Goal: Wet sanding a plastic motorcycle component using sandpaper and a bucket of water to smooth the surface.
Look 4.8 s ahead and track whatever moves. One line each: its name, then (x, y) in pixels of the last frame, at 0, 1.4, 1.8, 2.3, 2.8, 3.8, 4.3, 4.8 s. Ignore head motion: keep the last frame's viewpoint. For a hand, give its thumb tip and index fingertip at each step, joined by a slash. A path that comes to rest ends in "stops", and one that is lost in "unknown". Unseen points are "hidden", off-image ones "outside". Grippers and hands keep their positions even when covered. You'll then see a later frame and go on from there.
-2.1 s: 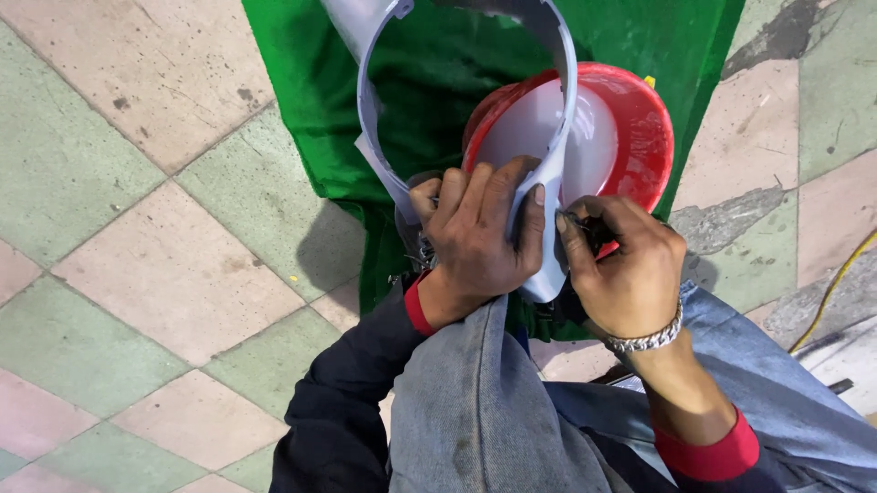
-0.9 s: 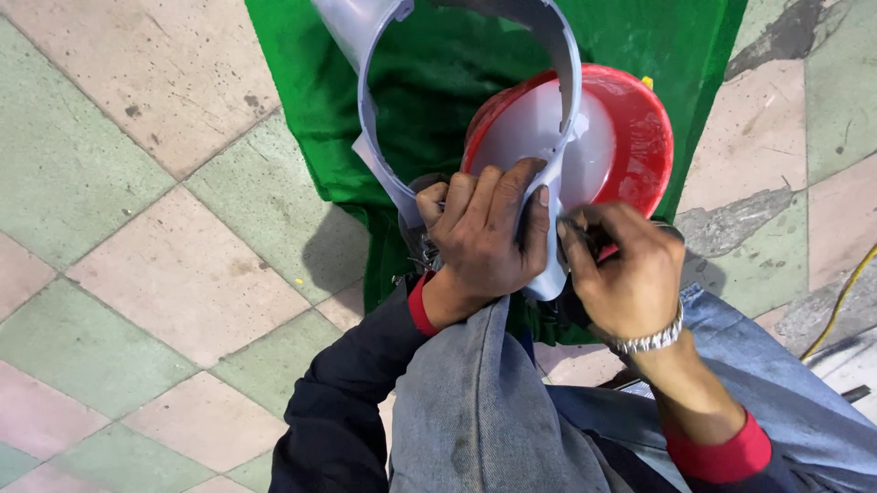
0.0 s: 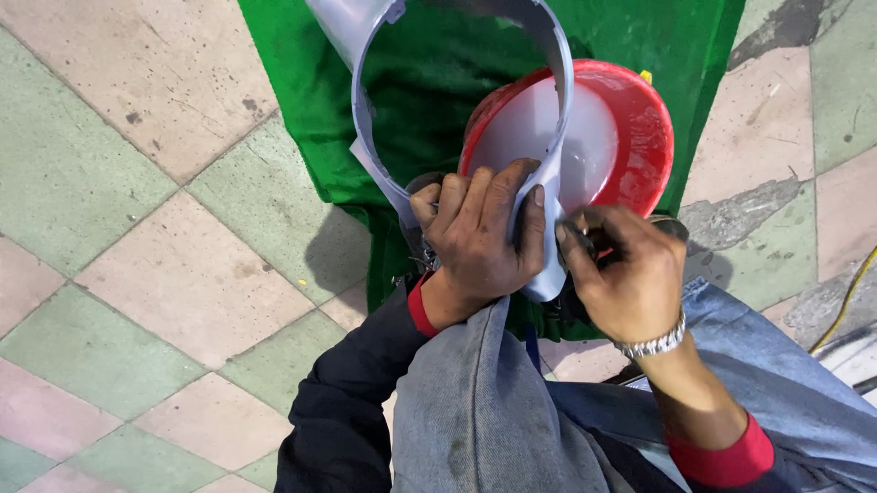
small dark piece of sandpaper: (573, 227) (579, 260) (571, 193) (577, 161) (579, 153) (577, 242) (567, 234) (567, 226)
right hand: (562, 231)/(574, 231) (568, 261)/(582, 263) (572, 192)/(585, 197) (566, 170)/(580, 166) (578, 158)/(572, 145) (565, 242)/(581, 229) (564, 234)/(566, 228) (565, 223)/(559, 217)

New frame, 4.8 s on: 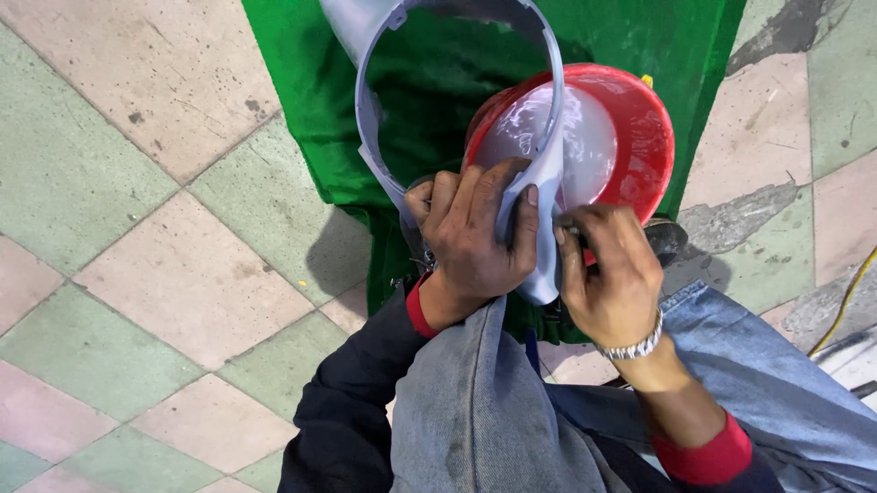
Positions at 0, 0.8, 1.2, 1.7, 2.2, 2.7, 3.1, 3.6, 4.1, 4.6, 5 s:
gray plastic motorcycle headlight cover: (466, 122) (462, 121) (461, 118) (466, 119) (464, 119) (472, 127) (486, 133) (463, 119) stops
small dark piece of sandpaper: (566, 226) (561, 226) (567, 248) (572, 261) (571, 263) (571, 260) (568, 249) (564, 243) (560, 237) (560, 238) (557, 215)
right hand: (564, 223)/(558, 217) (560, 221)/(558, 217) (565, 242)/(559, 240) (569, 253)/(567, 249) (567, 257)/(566, 253) (567, 252)/(564, 247) (567, 246)/(563, 242) (568, 242)/(558, 235) (558, 234)/(553, 228) (563, 234)/(551, 228) (566, 213)/(549, 209)

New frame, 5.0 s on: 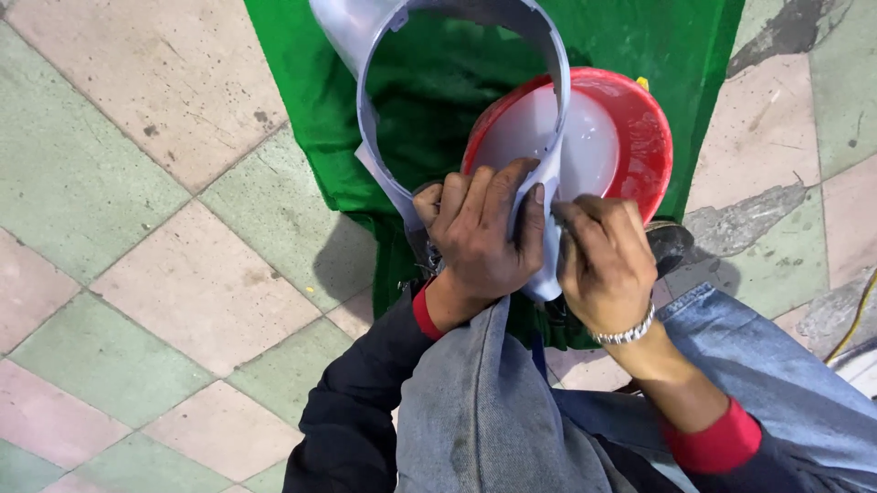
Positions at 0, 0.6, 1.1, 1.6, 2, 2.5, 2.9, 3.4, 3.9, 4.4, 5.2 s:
gray plastic motorcycle headlight cover: (467, 122) (466, 116) (466, 119) (470, 123) (477, 130) (505, 173) (518, 155) (517, 129) (506, 124) (503, 123) (524, 119)
small dark piece of sandpaper: (560, 216) (567, 252) (568, 264) (570, 267) (576, 258) (595, 235) (609, 218) (626, 197) (605, 231) (583, 232) (591, 218)
left hand: (545, 186)/(536, 160) (542, 184)/(534, 158) (543, 185)/(534, 158) (545, 185)/(533, 160) (553, 189)/(539, 168) (537, 198)/(510, 166) (540, 190)/(499, 153) (575, 172)/(550, 151) (583, 183)/(559, 158) (579, 180)/(560, 157) (598, 181)/(571, 163)
right hand: (569, 213)/(552, 210) (571, 250)/(558, 244) (572, 258)/(559, 253) (576, 261)/(561, 255) (585, 258)/(568, 251) (675, 239)/(652, 208) (565, 168)/(558, 162) (605, 210)/(620, 197) (618, 221)/(612, 225) (590, 254)/(586, 220) (591, 214)/(584, 242)

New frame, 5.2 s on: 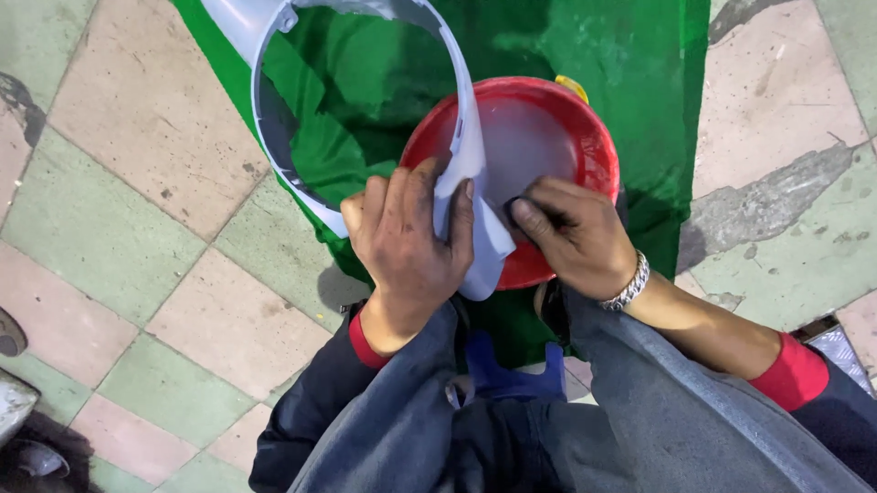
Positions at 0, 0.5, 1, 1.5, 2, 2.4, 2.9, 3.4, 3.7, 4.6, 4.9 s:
gray plastic motorcycle headlight cover: (380, 134) (401, 166) (388, 158) (373, 161) (390, 164) (394, 172) (381, 169) (375, 172) (370, 169) stops
small dark piece of sandpaper: (521, 211) (522, 226) (530, 245) (514, 243) (501, 220) (498, 217) (501, 225) (500, 223) (501, 220) (496, 225) (496, 229)
left hand: (469, 179)/(447, 164) (466, 222)/(425, 188) (458, 214)/(421, 175) (456, 207)/(428, 183) (454, 207)/(420, 178) (451, 205)/(411, 174) (456, 203)/(425, 184) stops
right hand: (516, 208)/(521, 236) (505, 231)/(512, 212) (526, 261)/(523, 238) (507, 252)/(510, 235) (498, 229)/(504, 216) (491, 225)/(507, 223) (483, 228)/(507, 227) (486, 230)/(504, 228) (486, 228)/(501, 221) (478, 225)/(499, 231) (479, 225)/(502, 235)

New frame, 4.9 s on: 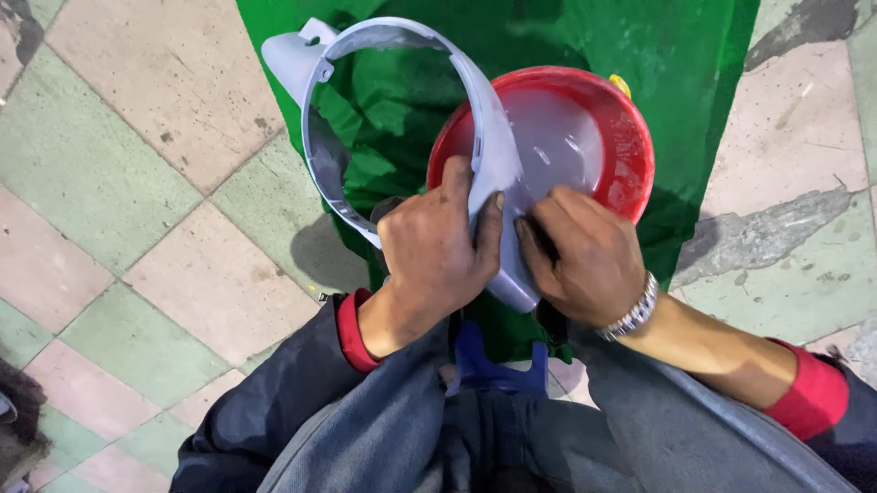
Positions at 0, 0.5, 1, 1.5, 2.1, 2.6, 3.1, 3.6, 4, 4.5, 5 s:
small dark piece of sandpaper: (532, 226) (532, 223) (530, 222) (530, 221) (527, 210) (531, 229) (528, 216) (541, 152) (559, 155) (534, 230) (529, 218)
right hand: (516, 220)/(537, 232) (514, 217)/(534, 229) (511, 216)/(530, 226) (511, 215)/(528, 225) (510, 209)/(527, 218) (513, 222)/(530, 233) (510, 214)/(527, 222) (536, 163)/(547, 157) (534, 167)/(540, 145) (514, 230)/(530, 234) (509, 222)/(525, 223)

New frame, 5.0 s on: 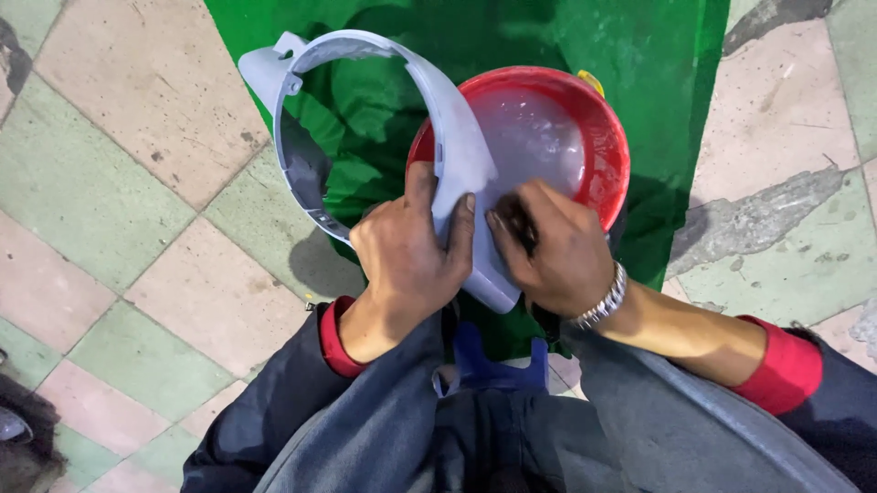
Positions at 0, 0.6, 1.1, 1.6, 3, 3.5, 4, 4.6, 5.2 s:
small dark piece of sandpaper: (510, 215) (505, 212) (520, 245) (518, 243) (553, 169) (556, 185) (563, 214) (519, 239) (513, 223)
left hand: (464, 193)/(435, 179) (465, 196)/(440, 181) (462, 191)/(435, 178) (464, 194)/(435, 186) (464, 199)/(429, 170) (457, 198)/(422, 167) (461, 197)/(425, 165) (461, 195)/(426, 162) (465, 193)/(433, 174)
right hand: (490, 221)/(506, 221) (487, 215)/(503, 218) (503, 247)/(517, 241) (498, 241)/(514, 236) (568, 180)/(543, 148) (573, 215)/(551, 164) (562, 239)/(545, 193) (514, 246)/(513, 221) (505, 228)/(507, 214)

